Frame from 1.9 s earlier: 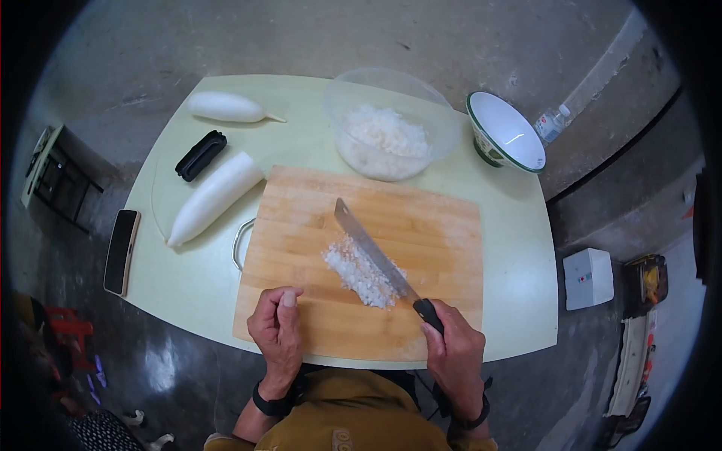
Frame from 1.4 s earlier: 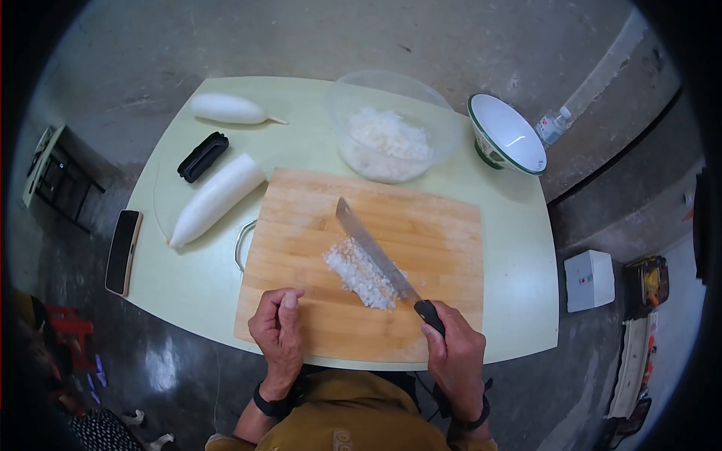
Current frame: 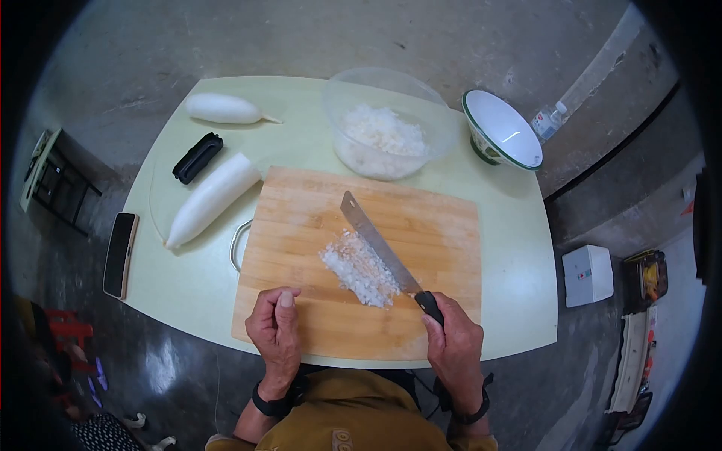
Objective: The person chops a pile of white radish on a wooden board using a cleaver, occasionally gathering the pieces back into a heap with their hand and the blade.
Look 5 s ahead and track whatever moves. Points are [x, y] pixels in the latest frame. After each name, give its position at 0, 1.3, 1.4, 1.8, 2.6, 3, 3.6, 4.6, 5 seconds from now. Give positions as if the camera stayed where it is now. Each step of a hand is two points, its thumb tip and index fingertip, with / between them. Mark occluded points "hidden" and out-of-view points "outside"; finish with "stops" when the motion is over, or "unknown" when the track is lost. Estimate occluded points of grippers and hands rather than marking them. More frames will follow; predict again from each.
steel cleaver with black handle: [388, 256] [388, 258] [389, 253] [426, 248] [417, 280] [421, 329] [399, 278] [354, 268] [361, 262]
left hand: [284, 294]/[293, 294] [285, 295]/[293, 294] [284, 295]/[293, 295] [304, 299]/[309, 299] [360, 349]/[356, 346] [302, 333]/[300, 333] [285, 306]/[285, 306] [276, 306]/[288, 323] [274, 299]/[288, 315]
right hand: [426, 318]/[432, 296] [427, 317]/[433, 293] [429, 316]/[436, 293] [458, 315]/[467, 293] [474, 325]/[477, 302] [476, 331]/[466, 311] [458, 285]/[446, 264] [401, 328]/[404, 298] [409, 322]/[411, 294]

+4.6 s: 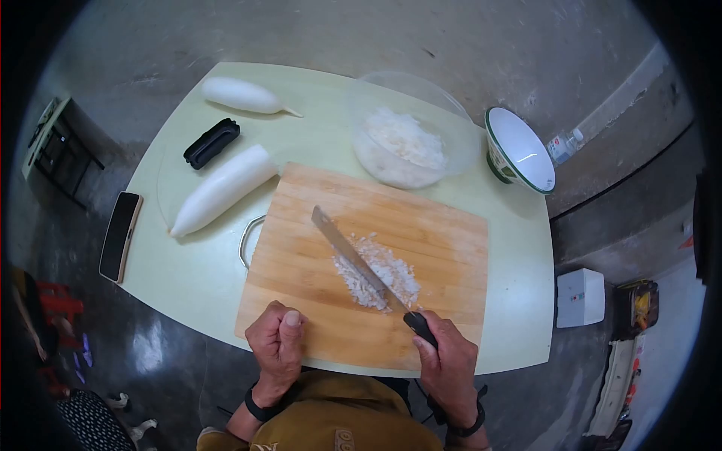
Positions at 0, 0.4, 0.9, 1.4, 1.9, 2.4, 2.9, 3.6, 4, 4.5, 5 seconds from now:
steel cleaver with black handle: [370, 276] [377, 271] [391, 264] [376, 276] [385, 270] [394, 265] [401, 269] [433, 241] [426, 261] [398, 277] [370, 284]
left hand: [290, 310]/[297, 327] [289, 304]/[300, 319] [289, 293]/[299, 312] [292, 295]/[300, 312] [291, 295]/[298, 314] [292, 295]/[299, 313] [290, 299]/[299, 316] [297, 251]/[324, 212] [316, 268]/[343, 233] [327, 287]/[330, 277] [305, 295]/[303, 289]
right hand: [411, 339]/[418, 311] [419, 334]/[425, 308] [430, 326]/[437, 301] [420, 335]/[427, 308] [426, 331]/[432, 306] [435, 328]/[441, 304] [439, 331]/[446, 310] [468, 295]/[473, 274] [466, 316]/[471, 293] [441, 340]/[448, 316] [410, 348]/[417, 321]

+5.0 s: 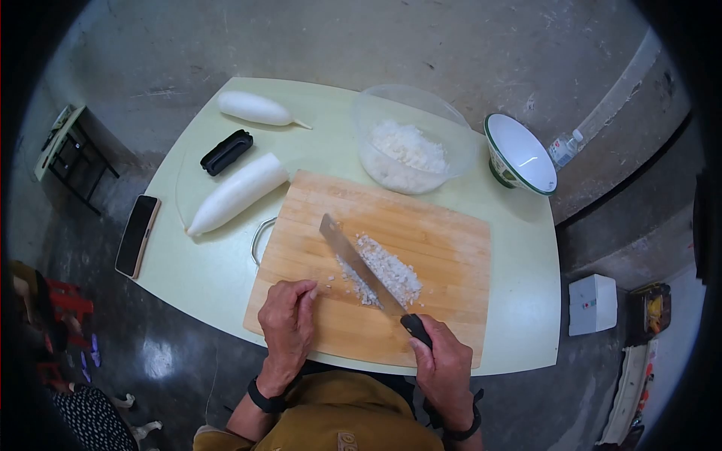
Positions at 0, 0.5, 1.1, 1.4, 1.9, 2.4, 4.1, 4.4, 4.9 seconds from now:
steel cleaver with black handle: [371, 280] [381, 271] [379, 273] [384, 269] [378, 275] [377, 276] [373, 275] [368, 279] [375, 278]
left hand: [311, 290]/[308, 283] [302, 292]/[305, 294] [301, 299]/[302, 319] stops
right hand: [411, 343]/[416, 315] [419, 337]/[424, 312] [418, 334]/[424, 309] [422, 331]/[429, 306] [417, 335]/[424, 309] [418, 335]/[423, 310] stops

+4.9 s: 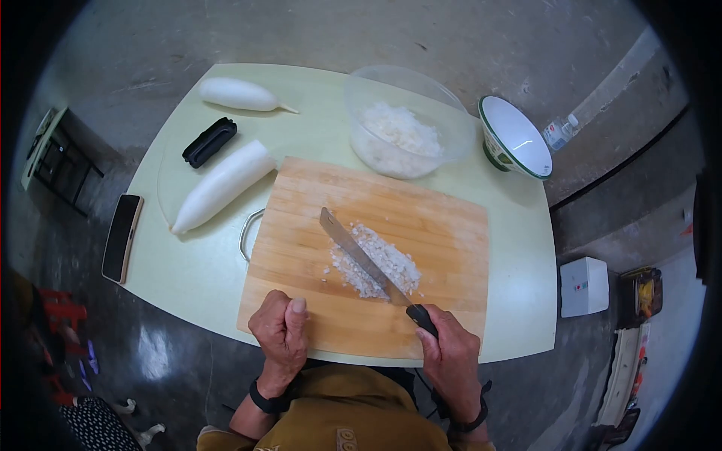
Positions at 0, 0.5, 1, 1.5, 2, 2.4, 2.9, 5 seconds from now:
steel cleaver with black handle: [372, 269] [375, 270] [372, 271] [373, 270] [374, 269] [389, 258] [406, 247] [402, 261]
right hand: [418, 332]/[424, 307] [419, 332]/[426, 308] [418, 333]/[423, 309] [419, 332]/[426, 308] [420, 330]/[425, 305] [431, 324]/[438, 301] [442, 319]/[450, 296] [438, 324]/[446, 300]

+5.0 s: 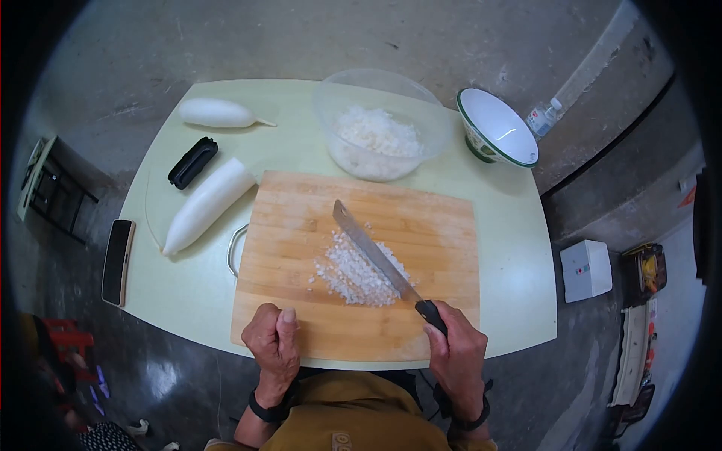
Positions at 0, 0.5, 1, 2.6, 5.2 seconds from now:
steel cleaver with black handle: [385, 265] [381, 261] [385, 259] [377, 269] [364, 273]
right hand: [427, 325]/[432, 301] [426, 323]/[432, 299] [428, 324]/[433, 301] [420, 329]/[426, 304] [410, 335]/[416, 310]

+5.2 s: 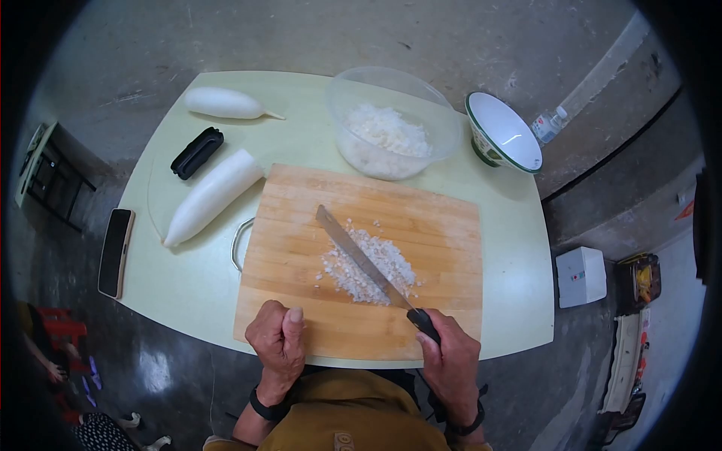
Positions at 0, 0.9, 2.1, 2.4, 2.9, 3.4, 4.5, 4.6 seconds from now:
steel cleaver with black handle: [373, 272] [372, 271] [393, 262] [402, 255] [417, 253] [415, 250] [424, 250] [427, 249]
right hand: [417, 334]/[425, 310] [418, 330]/[422, 305] [433, 323]/[441, 301] [440, 322]/[448, 299] [452, 317]/[459, 296] [449, 316]/[457, 295] [455, 314]/[463, 293] [456, 314]/[465, 293]

